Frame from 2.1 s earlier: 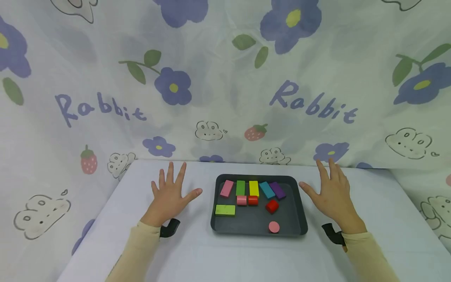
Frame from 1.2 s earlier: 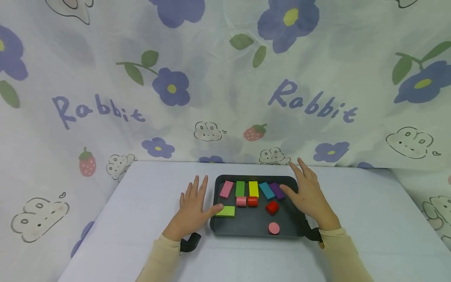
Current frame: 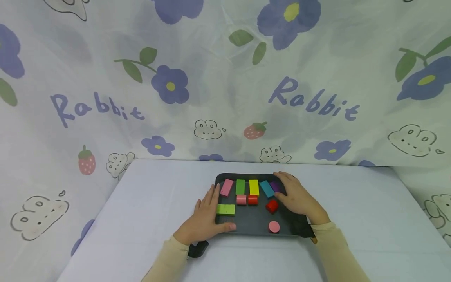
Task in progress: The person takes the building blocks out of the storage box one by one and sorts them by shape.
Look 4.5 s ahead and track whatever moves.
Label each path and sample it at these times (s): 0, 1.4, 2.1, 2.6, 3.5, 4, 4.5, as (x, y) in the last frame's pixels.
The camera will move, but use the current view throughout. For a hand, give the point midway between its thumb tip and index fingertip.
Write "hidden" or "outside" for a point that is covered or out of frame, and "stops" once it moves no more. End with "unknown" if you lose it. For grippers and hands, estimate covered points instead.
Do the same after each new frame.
purple rectangular block: (276, 187) (277, 193) (278, 193) (278, 192) (285, 185) (292, 182) (297, 181)
right hand: (269, 184) (268, 194) (271, 195) (270, 192) (277, 185) (283, 183) (289, 181)

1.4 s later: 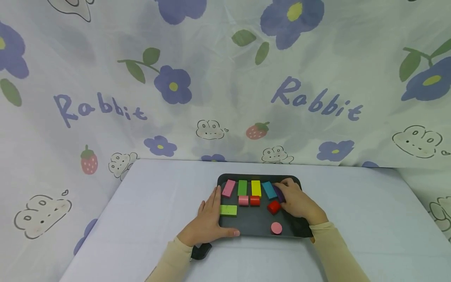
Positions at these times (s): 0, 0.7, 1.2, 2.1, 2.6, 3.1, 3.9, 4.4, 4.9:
purple rectangular block: (280, 193) (281, 194) (281, 192) (288, 185) (294, 183) (300, 181) (306, 181) stops
right hand: (271, 195) (273, 195) (272, 193) (279, 185) (286, 184) (291, 182) (298, 182) (300, 183) (299, 187)

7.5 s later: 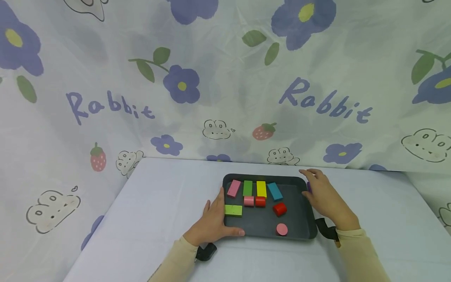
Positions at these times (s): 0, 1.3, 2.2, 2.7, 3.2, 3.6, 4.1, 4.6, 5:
teal rectangular block: (275, 191) (275, 191) (274, 190) (273, 191) (273, 192) (275, 191) (279, 189) (285, 189) (291, 189)
right hand: (296, 183) (271, 186) (264, 192) (264, 194) (264, 194) (265, 192) (270, 190) (276, 190) (282, 190)

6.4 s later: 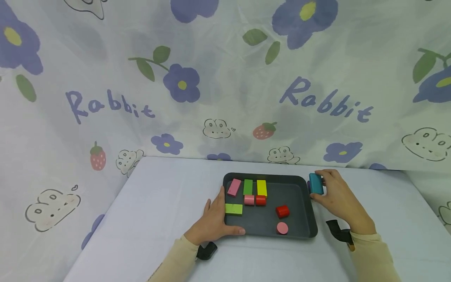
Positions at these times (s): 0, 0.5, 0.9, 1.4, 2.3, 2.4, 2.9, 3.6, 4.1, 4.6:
teal rectangular block: (316, 184) (322, 185) (324, 186) (325, 187) stops
right hand: (308, 186) (314, 186) (317, 187) (318, 189) (318, 191) (318, 191) (318, 192) (317, 188) (309, 183) (297, 182)

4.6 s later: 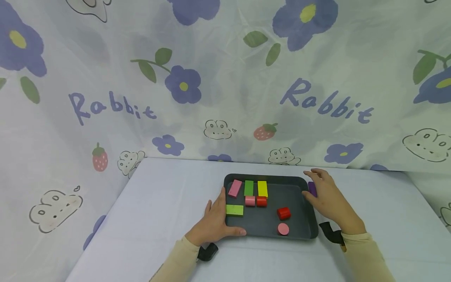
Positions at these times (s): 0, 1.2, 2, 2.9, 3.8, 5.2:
yellow rectangular block: (263, 189) (263, 189) (263, 189) (261, 189) (265, 191) (273, 190)
right hand: (298, 183) (271, 182) (258, 191) (255, 195) (257, 195) (265, 192)

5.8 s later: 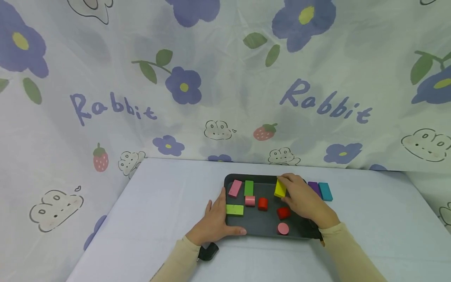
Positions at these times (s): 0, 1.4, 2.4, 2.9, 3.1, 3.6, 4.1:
yellow rectangular block: (280, 188) (312, 186) (326, 185) (330, 187) (332, 187) (336, 189) (336, 190)
right hand: (274, 190) (307, 187) (321, 186) (325, 189) (326, 189) (331, 190) (332, 193)

